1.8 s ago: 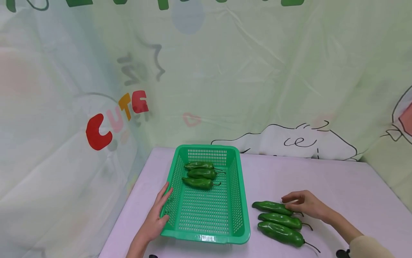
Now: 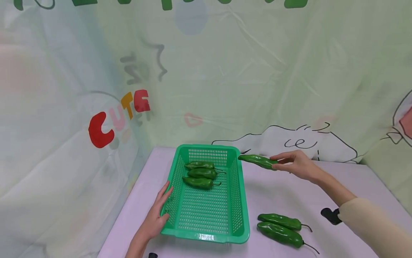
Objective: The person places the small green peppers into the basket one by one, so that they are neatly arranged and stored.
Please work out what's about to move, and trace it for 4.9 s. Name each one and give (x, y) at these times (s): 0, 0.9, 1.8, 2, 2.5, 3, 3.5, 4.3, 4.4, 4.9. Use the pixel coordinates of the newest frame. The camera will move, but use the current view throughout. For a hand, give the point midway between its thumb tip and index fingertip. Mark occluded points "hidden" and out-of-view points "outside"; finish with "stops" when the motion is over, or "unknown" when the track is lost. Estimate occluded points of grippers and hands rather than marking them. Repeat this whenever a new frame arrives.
small green pepper: (259, 161) (204, 168) (198, 181) (196, 178) (195, 186) (196, 193) stops
right hand: (281, 164) (226, 169) (212, 178) (210, 175) (209, 182) (210, 188) (212, 190) (212, 173) (215, 171) (259, 173)

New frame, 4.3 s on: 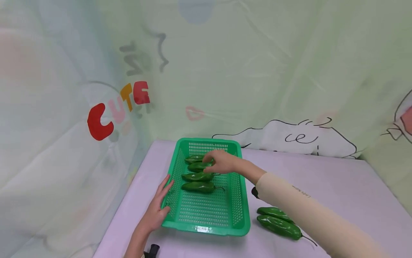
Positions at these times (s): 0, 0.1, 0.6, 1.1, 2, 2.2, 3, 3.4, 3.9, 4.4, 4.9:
small green pepper: (276, 213) (276, 213) (276, 213) (276, 213) (283, 211) (282, 209) (269, 175) (235, 173) (205, 175) (198, 183) (194, 187)
right hand: (213, 168) (217, 166) (261, 168) (289, 184) (286, 210) (285, 207) (275, 171) (242, 170) (212, 172) (205, 180) (202, 185)

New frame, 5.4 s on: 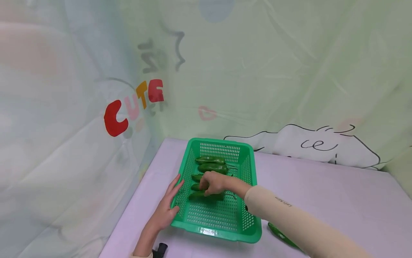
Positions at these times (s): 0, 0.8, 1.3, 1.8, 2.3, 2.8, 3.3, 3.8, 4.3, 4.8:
plump green pepper: (281, 235) (281, 235) (281, 235) (281, 235) (281, 235) (281, 235) (281, 235) (281, 235) (296, 236) (294, 228)
right hand: (212, 191) (215, 194) (211, 188) (218, 182) (240, 175) (271, 181) (302, 206) (308, 222) (303, 231) (301, 223)

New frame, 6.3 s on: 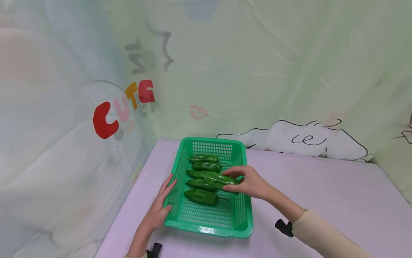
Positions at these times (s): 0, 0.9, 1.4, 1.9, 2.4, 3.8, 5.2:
plump green pepper: (219, 181) (195, 193) (190, 199) (191, 204) (194, 208) (195, 213) (196, 216)
right hand: (232, 182) (204, 194) (199, 197) (200, 201) (203, 206) (205, 212) (214, 198)

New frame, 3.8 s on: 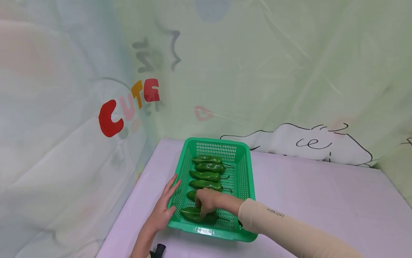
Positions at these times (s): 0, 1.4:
right hand: (209, 214) (218, 200)

